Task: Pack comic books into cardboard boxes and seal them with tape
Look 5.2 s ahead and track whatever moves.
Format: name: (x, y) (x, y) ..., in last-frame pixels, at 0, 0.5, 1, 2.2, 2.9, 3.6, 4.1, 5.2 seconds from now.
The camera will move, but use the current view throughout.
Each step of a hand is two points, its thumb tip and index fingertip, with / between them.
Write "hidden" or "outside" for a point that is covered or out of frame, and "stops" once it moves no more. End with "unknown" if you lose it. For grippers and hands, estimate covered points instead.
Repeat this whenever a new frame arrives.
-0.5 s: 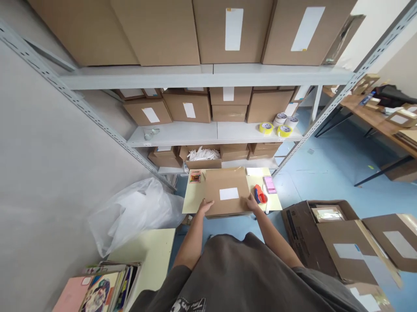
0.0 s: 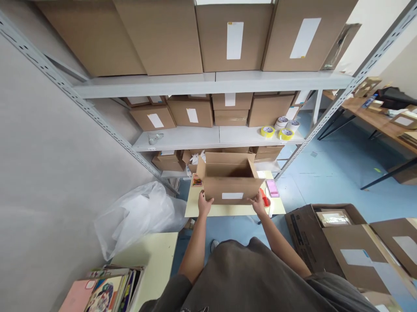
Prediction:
cardboard box with white label: (229, 179) (226, 187) (221, 182) (229, 186) (227, 177) (235, 167) stops
left hand: (212, 198)/(208, 191) (203, 199)/(193, 190) (207, 185)/(208, 183) (219, 198)/(215, 191) (220, 188)/(217, 186) (223, 176)/(218, 171) (182, 195)/(178, 190) (139, 236)/(139, 239)
right hand: (248, 198)/(252, 189) (255, 193)/(257, 185) (234, 180)/(230, 178) (240, 192)/(244, 175) (242, 183)/(248, 172) (248, 171)/(254, 165) (221, 173)/(221, 168) (136, 238)/(134, 238)

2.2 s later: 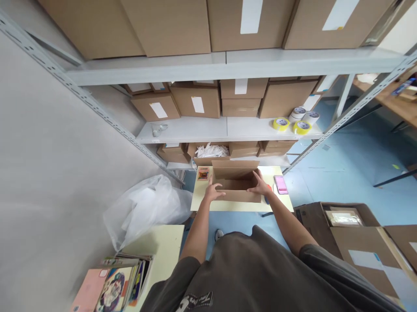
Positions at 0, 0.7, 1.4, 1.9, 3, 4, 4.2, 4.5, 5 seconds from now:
cardboard box with white label: (236, 182) (233, 173) (243, 162) stops
white translucent wrapping pouch: hidden hidden hidden hidden hidden (173, 186) (195, 180) (219, 181) (223, 183)
left hand: (226, 195)/(221, 188) (227, 184)/(224, 183) (230, 173)/(224, 166) (188, 190)/(183, 185) (147, 227)/(147, 230) (180, 205)/(179, 202) (192, 196)/(189, 192) (209, 191)/(210, 191) (208, 194)/(211, 196)
right hand: (248, 190)/(252, 172) (250, 181)/(256, 169) (258, 168)/(263, 162) (228, 170)/(228, 164) (144, 229)/(142, 229) (172, 193)/(174, 193) (192, 187)/(193, 185) (219, 186)/(220, 185) (223, 184)/(227, 180)

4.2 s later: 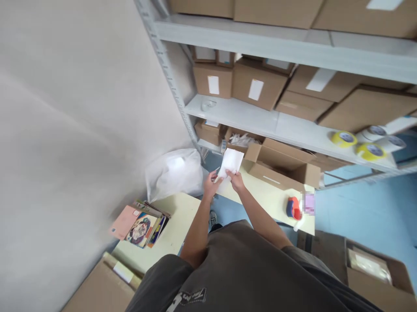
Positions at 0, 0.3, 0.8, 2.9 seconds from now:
white translucent wrapping pouch: (229, 165) (253, 175) (258, 178) (251, 193)
left hand: (222, 179)/(219, 174) (239, 181)/(240, 181) (239, 184)/(242, 186) (243, 200)/(244, 188)
right hand: (226, 171)/(226, 169) (254, 180)/(253, 179) (258, 180)/(261, 177) (256, 201)/(258, 197)

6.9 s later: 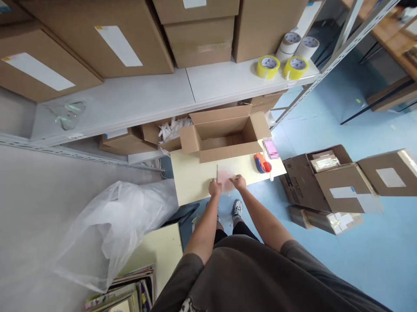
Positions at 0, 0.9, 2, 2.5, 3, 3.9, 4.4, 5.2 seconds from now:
cardboard box with white label: (225, 135) (225, 135) (225, 135) (224, 135) (221, 143) (217, 142) (220, 146) (207, 159)
white translucent wrapping pouch: (225, 177) (223, 197) (227, 144) (227, 144) (227, 144) hidden hidden hidden
small orange illustrated booklet: (226, 179) (224, 190) hidden hidden hidden hidden hidden hidden
left hand: (220, 183)/(217, 180) (218, 188)/(214, 186) (208, 130)/(210, 124) (189, 145)/(186, 141) (195, 166)/(197, 150) (200, 153)/(182, 141) (204, 149)/(199, 133) (187, 155)/(179, 156)
right hand: (231, 179)/(235, 177) (230, 188)/(236, 185) (232, 147)/(234, 148) unknown

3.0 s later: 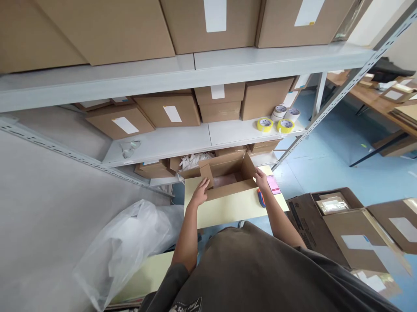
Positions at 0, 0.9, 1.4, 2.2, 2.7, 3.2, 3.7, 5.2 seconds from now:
cardboard box with white label: (228, 175) (225, 175) (227, 178) (216, 187) (223, 188) (230, 192) (235, 194) (234, 200)
blue and orange tape dispenser: (261, 198) (261, 198) (261, 198) (261, 198) (262, 194) (260, 196) (254, 180) (237, 189)
left hand: (205, 193)/(209, 179) (211, 182)/(199, 172) (214, 179)/(212, 167) (201, 183)/(194, 183) (205, 185)/(198, 186) (212, 189)/(203, 189) (214, 188)/(206, 188) (206, 187)/(209, 189)

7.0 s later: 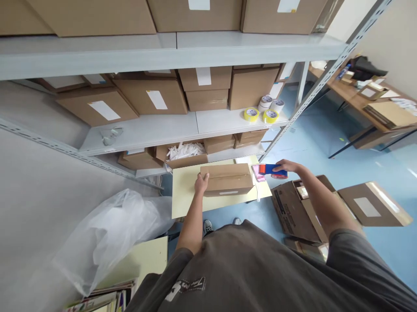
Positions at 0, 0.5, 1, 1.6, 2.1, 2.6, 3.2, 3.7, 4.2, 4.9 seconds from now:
cardboard box with white label: (226, 179) (204, 180) (211, 178) (221, 175) (204, 174) (208, 175) (213, 176) (204, 174) (178, 176) (203, 178)
blue and orange tape dispenser: (272, 171) (227, 171) (191, 175) (274, 166) (236, 169) (195, 176) (255, 167) (255, 169) (207, 169) (220, 167)
left hand: (207, 174)/(202, 173) (184, 175)/(183, 178) unknown
right hand: (271, 171)/(276, 172) (228, 171)/(234, 171) (185, 178)/(196, 174) (266, 168)/(277, 167) (233, 168)/(243, 169) (191, 178)/(202, 176) (249, 168)/(258, 166) (250, 169)/(261, 169) (204, 169)/(215, 169) (215, 167)/(226, 167)

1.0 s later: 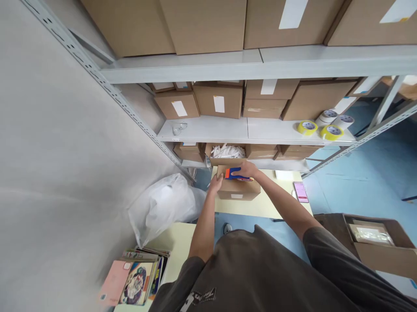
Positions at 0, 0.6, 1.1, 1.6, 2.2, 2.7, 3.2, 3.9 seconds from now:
cardboard box with white label: (257, 181) (270, 181) (251, 176) (255, 178) (259, 180) (249, 176) (231, 171) (252, 179)
blue and orange tape dispenser: (237, 174) (330, 188) (284, 179) (239, 176) (303, 182) (304, 185) (252, 172) (266, 174)
right hand: (232, 175)/(240, 174) (320, 187)/(335, 189) (282, 178)/(291, 182) (235, 177)/(245, 177) (296, 182)/(308, 183) (298, 183)/(310, 187) (249, 171)/(260, 174) (261, 172)/(271, 174)

